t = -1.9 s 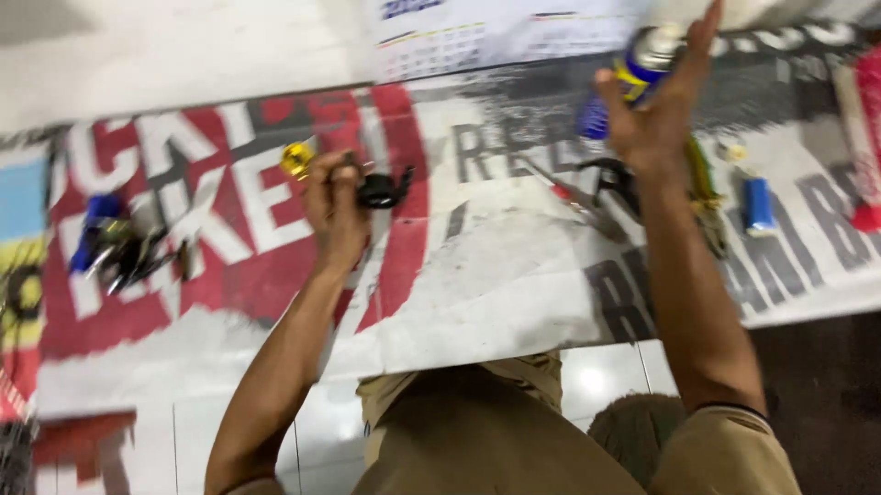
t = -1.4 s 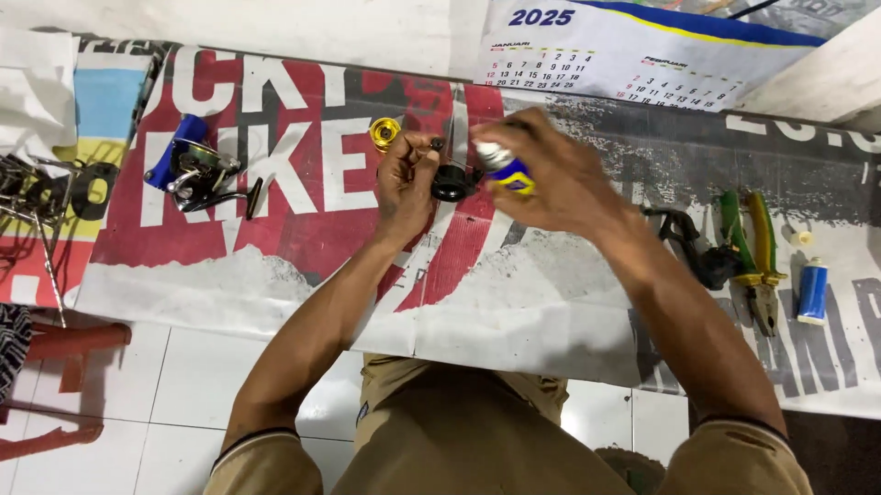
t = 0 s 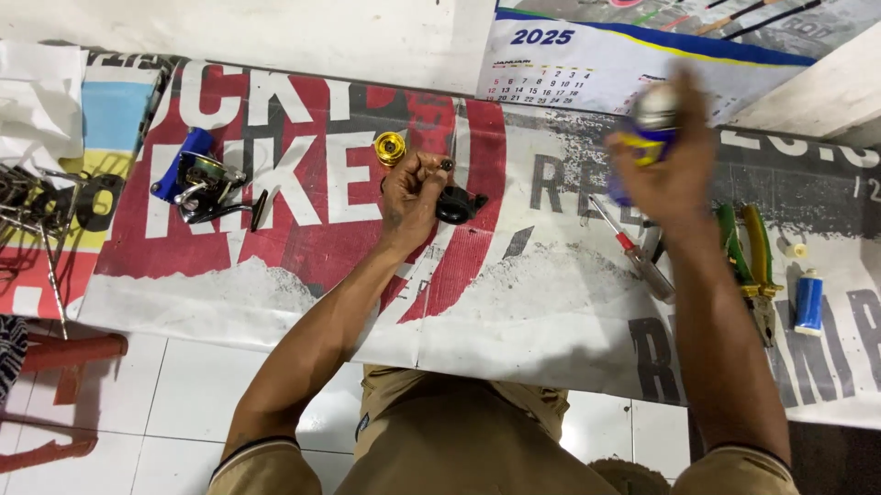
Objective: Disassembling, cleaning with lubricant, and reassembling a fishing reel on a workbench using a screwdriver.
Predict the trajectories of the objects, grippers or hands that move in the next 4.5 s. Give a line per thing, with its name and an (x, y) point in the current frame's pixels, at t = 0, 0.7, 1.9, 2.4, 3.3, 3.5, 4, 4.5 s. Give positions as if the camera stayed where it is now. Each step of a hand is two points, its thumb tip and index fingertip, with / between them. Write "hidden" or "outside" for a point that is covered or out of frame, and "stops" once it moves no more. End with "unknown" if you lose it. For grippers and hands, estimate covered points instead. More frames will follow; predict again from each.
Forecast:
blue and yellow WD-40 spray can: (643, 144) (754, 154) (793, 159) stops
black fishing reel rotor with wire bail: (454, 203) (443, 205) (460, 199) (463, 191) (464, 178) (467, 179) (468, 178) (459, 178)
left hand: (441, 170)/(444, 175) (428, 175)/(433, 176) (446, 171)/(451, 162) (449, 174)/(451, 152) (450, 169)/(447, 150) (452, 168)/(451, 150) (446, 161)/(452, 147) (451, 160)/(453, 142)
right hand: (612, 130)/(677, 69) (731, 145)/(829, 107) (626, 178)/(721, 161) (449, 219)/(458, 162) (448, 201)/(456, 155) (455, 198)/(461, 156) (456, 193)/(465, 149) (448, 203)/(449, 156)

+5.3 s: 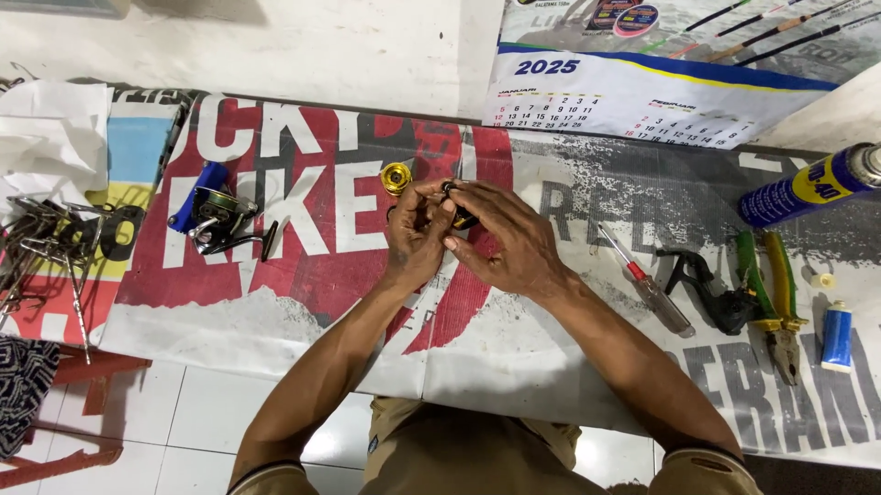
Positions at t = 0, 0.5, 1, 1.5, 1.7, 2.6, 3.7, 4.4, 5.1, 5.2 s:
black fishing reel rotor with wire bail: (461, 213) (462, 207) (454, 184) (463, 217) (462, 226) (474, 228) (484, 187) (475, 215) (461, 173) (464, 171)
small crumpled tissue wad: hidden hidden (432, 237) (467, 201) (452, 196) (454, 197) (456, 247) (472, 197) (481, 211) (489, 205)
left hand: (450, 201)/(451, 180) (433, 195)/(437, 182) (417, 177)/(420, 175) (453, 205)/(452, 186) (454, 212)/(447, 189) (451, 214)/(456, 195) (446, 184)/(450, 166) (462, 206)/(460, 186) (466, 204)/(471, 186) (470, 203)/(476, 184)
right hand: (448, 239)/(452, 192) (499, 193)/(504, 156) (441, 250)/(429, 225) (488, 218)/(472, 210) (472, 218)/(459, 214) (474, 213)/(451, 206) (458, 255)/(447, 245) (501, 206)/(471, 201) (481, 210)/(465, 196) (492, 203)/(475, 185)

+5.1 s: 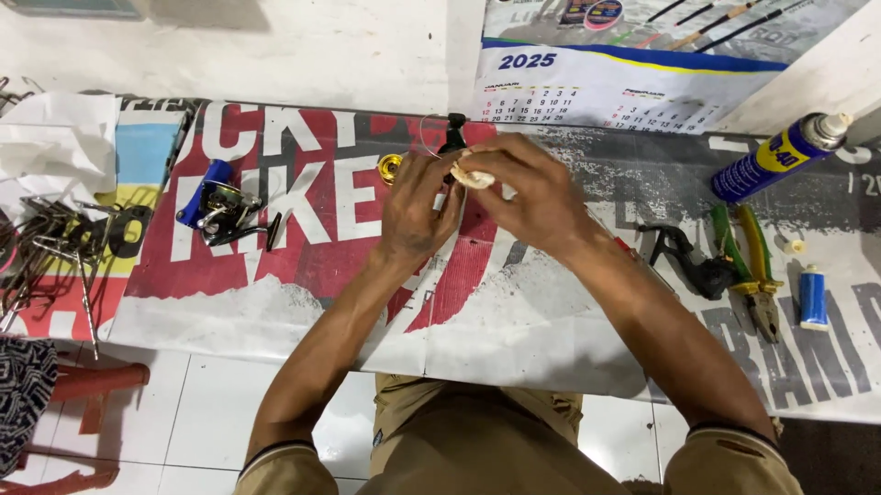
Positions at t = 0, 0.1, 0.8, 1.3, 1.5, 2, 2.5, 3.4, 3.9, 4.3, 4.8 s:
black fishing reel rotor with wire bail: (453, 144) (456, 142) (463, 141) (468, 150) (463, 151) (467, 151) (473, 175) (467, 174) (464, 147) (439, 150) (423, 148)
small crumpled tissue wad: (472, 176) (480, 172) (492, 157) (493, 171) (490, 175) (490, 176) (496, 167) hidden hidden hidden hidden
left hand: (458, 174)/(463, 156) (462, 173)/(467, 153) (469, 175)/(473, 158) (462, 175)/(475, 151) (464, 179)/(475, 156) (463, 176)/(470, 153) (466, 175)/(469, 148) (436, 163)/(443, 150) (431, 136)/(428, 134) (406, 138)/(408, 123) (391, 138)/(390, 121)
right hand: (472, 177)/(458, 161) (482, 171)/(466, 151) (487, 162)/(479, 135) (479, 178)/(475, 169) (474, 179)/(470, 166) (476, 175)/(473, 169) (489, 169)/(480, 159) (439, 228)/(424, 203) (529, 181)/(536, 161) (497, 234)/(483, 227) (475, 246)/(470, 242)

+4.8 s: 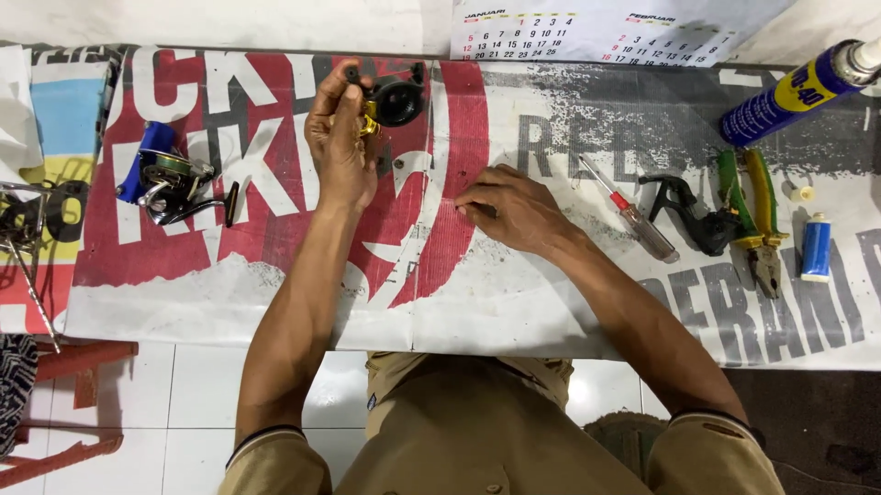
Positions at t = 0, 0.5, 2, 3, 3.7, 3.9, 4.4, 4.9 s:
black fishing reel rotor with wire bail: (395, 102) (393, 104) (421, 122) (412, 106) (404, 103) (405, 105) (410, 99) (429, 109)
small crumpled tissue wad: hidden hidden (379, 147) (377, 152) (365, 147) (371, 150) (374, 151) (398, 164)
left hand: (354, 91)/(353, 68) (351, 91)/(351, 68) (417, 124)/(411, 94) (414, 123)/(406, 97) (398, 115)/(387, 86) (405, 118)/(392, 88) (408, 120)/(397, 91) (434, 134)/(422, 105)
right hand: (462, 211)/(456, 206) (482, 192)/(474, 186) (429, 117)/(428, 85) (429, 117)/(425, 110) (417, 130)/(409, 88) (425, 125)/(417, 92) (425, 113)/(420, 104) (446, 118)/(444, 118)

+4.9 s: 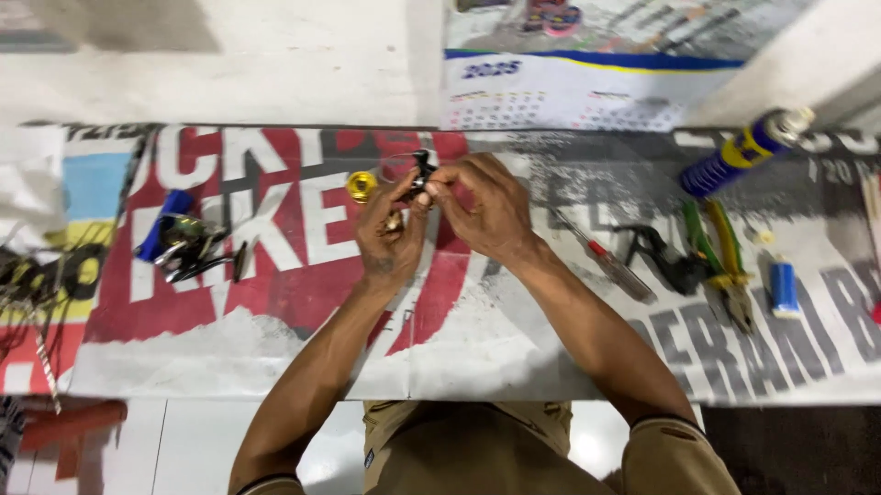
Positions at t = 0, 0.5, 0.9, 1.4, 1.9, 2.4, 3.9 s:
black fishing reel rotor with wire bail: (420, 175) (476, 196) (460, 191) (444, 188) (430, 182) stops
red and clear handled screwdriver: (603, 256) (603, 256) (599, 251) (555, 237) (506, 210) (506, 211) (506, 217)
small crumpled tissue wad: (394, 221) (438, 235) (416, 217) (406, 215) (391, 216) stops
left hand: (425, 195)/(414, 172) (472, 215)/(468, 192) (445, 196)/(440, 173) (438, 192)/(429, 169) (428, 190)/(419, 168) stops
right hand: (435, 182)/(433, 182) (491, 207)/(485, 209) (590, 253)/(601, 235) (567, 254)/(563, 231) (512, 221)/(515, 199) (514, 219)/(514, 202) (509, 235)/(526, 204)

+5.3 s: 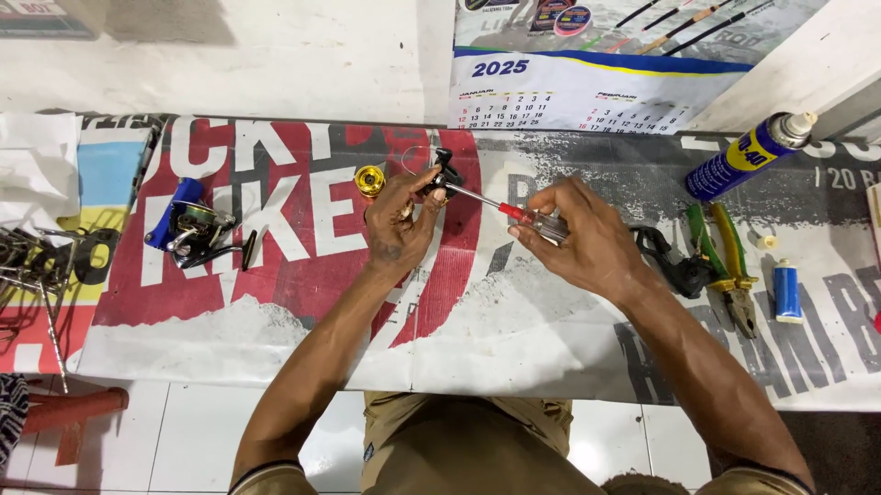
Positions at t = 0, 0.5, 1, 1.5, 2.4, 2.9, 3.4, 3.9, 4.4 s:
right hand: (520, 226)/(533, 204) (520, 225)/(514, 211) (518, 244)/(519, 217) (513, 210)/(511, 196) (505, 220)/(499, 201) stops

